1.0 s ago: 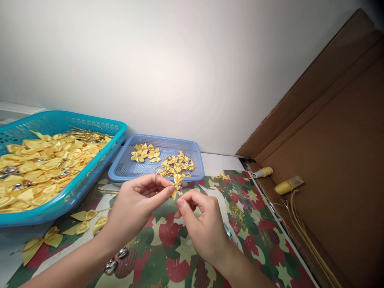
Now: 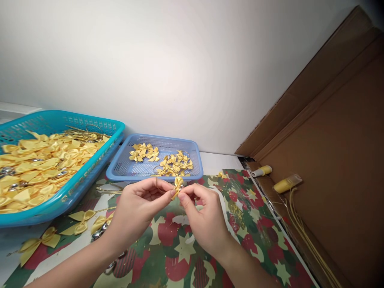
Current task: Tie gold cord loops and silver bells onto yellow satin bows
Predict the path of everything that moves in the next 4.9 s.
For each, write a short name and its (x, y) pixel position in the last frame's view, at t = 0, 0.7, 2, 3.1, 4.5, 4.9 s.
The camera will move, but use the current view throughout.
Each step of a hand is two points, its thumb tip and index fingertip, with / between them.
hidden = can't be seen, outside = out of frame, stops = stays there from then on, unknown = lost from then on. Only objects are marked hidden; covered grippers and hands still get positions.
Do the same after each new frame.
small yellow satin bow with silver bell: (178, 186) (181, 197) (180, 199) (182, 210) (182, 226) (181, 226)
thin gold cord: (179, 191) (173, 183) (188, 188) (235, 179) (233, 180) (232, 189)
left hand: (177, 190)/(173, 194) (175, 199)/(176, 205) (180, 198)/(177, 204) (179, 211)/(176, 214) (180, 231)/(179, 230) (181, 230)/(182, 233)
right hand: (181, 193)/(176, 202) (190, 185)/(184, 190) (205, 181)/(204, 172) (296, 156)/(311, 156) (261, 166)/(272, 165) (266, 168)/(281, 169)

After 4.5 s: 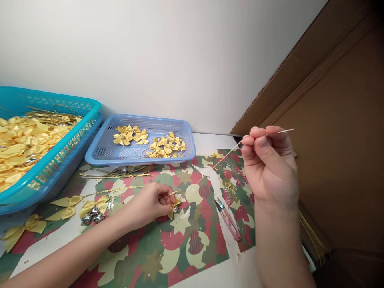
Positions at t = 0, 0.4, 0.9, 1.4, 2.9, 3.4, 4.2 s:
small yellow satin bow with silver bell: (175, 205) (175, 204) (174, 201) (183, 197) (164, 184) (171, 191) (177, 183)
thin gold cord: (224, 157) (223, 166) (222, 165) (205, 163) (172, 168) (176, 178) (189, 172)
left hand: (173, 209)/(172, 208) (174, 208)/(176, 210) (173, 202)/(174, 204) (205, 192)/(199, 188) (176, 164)/(183, 175) (181, 174)/(186, 192) (172, 157)/(177, 165)
right hand: (255, 136)/(268, 134) (261, 137)/(279, 136) (262, 137)/(276, 136) (239, 145)/(233, 144) (182, 162)/(174, 150) (181, 170)/(172, 174) (203, 174)/(202, 179)

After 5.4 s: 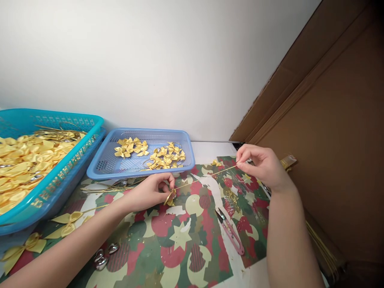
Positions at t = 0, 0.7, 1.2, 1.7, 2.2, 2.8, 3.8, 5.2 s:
small yellow satin bow with silver bell: (170, 197) (172, 196) (170, 188) (173, 193) (167, 200) (165, 196) (166, 195) (168, 202)
thin gold cord: (207, 176) (193, 177) (193, 174) (183, 197) (170, 204) (162, 194) (174, 193) (171, 195)
left hand: (173, 197)/(170, 191) (172, 193)/(173, 191) (167, 183)/(171, 188) (174, 185)/(171, 186) (166, 194)/(157, 194) (161, 189)/(150, 190) (158, 194)/(159, 196) (165, 193)/(171, 192)
right hand: (237, 164)/(243, 169) (213, 167)/(217, 171) (214, 166)/(216, 170) (196, 186)/(196, 185) (162, 208)/(172, 201) (165, 197)/(166, 195) (174, 191)/(172, 197) (175, 193)/(171, 199)

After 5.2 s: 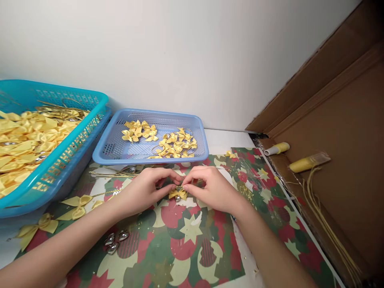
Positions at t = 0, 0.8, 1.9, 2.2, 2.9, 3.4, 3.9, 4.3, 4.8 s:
thin gold cord: (181, 186) (188, 184) (177, 185) hidden hidden hidden (179, 180) (179, 177) (182, 176)
left hand: (176, 184)/(181, 183) (173, 187)/(176, 188) (178, 185)/(173, 176) (179, 184)/(174, 175) (170, 187)/(172, 182) (171, 184)/(175, 186) (171, 182)/(174, 184) (177, 180)/(179, 176) (180, 179)/(181, 179)
right hand: (186, 185)/(182, 192) (198, 179)/(195, 185) (181, 183)/(183, 187) (179, 183)/(180, 188) (179, 194)/(182, 196) (182, 183)/(181, 187) (186, 177)/(185, 182) (185, 177)/(184, 181) (189, 173)/(186, 179)

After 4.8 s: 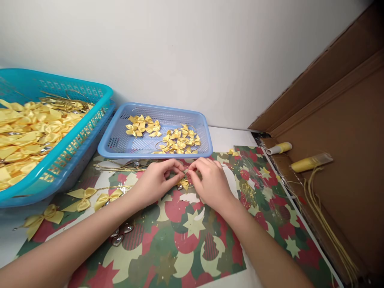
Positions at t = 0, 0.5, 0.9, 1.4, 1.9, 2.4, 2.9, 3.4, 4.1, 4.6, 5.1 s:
thin gold cord: (186, 172) (186, 171) (188, 171) (187, 171) (188, 170) (189, 169) (190, 176) (192, 173) (193, 172) (195, 171) (201, 171)
left hand: (184, 174)/(184, 174) (186, 174)/(187, 172) (186, 176)/(187, 174) (186, 175)/(185, 177) (185, 176)/(185, 178) (186, 176)/(186, 175) (186, 175)/(187, 173) (183, 176)/(185, 173) (182, 174)/(184, 175) (183, 177)/(182, 180) (177, 187)/(178, 189)
right hand: (193, 169)/(190, 174) (192, 169)/(189, 173) (196, 166)/(194, 172) (195, 167)/(193, 172) (197, 166)/(195, 172) (199, 165)/(196, 170) (198, 170)/(196, 175) (203, 166)/(199, 170) (206, 163)/(203, 168) (208, 162)/(205, 167) (230, 154)/(227, 159)

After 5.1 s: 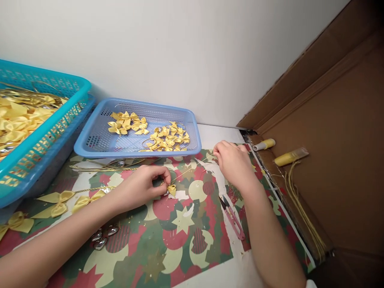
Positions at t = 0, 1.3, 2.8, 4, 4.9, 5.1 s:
small yellow satin bow with silver bell: (171, 190) (173, 197) (173, 197) (175, 192) (174, 195) (178, 194)
thin gold cord: (190, 169) (182, 180) (182, 176) stops
pink thread snips: (232, 217) (184, 195) (194, 185) (215, 172) stops
left hand: (165, 186)/(166, 188) (171, 193)/(179, 191) (173, 195)/(183, 181) (168, 198)/(159, 212) (167, 200)/(161, 209) (169, 197)/(161, 213)
right hand: (218, 151)/(215, 156) (191, 194)/(197, 205) (195, 185)/(200, 189) (183, 196)/(179, 200) (179, 197)/(181, 205) (182, 193)/(186, 209)

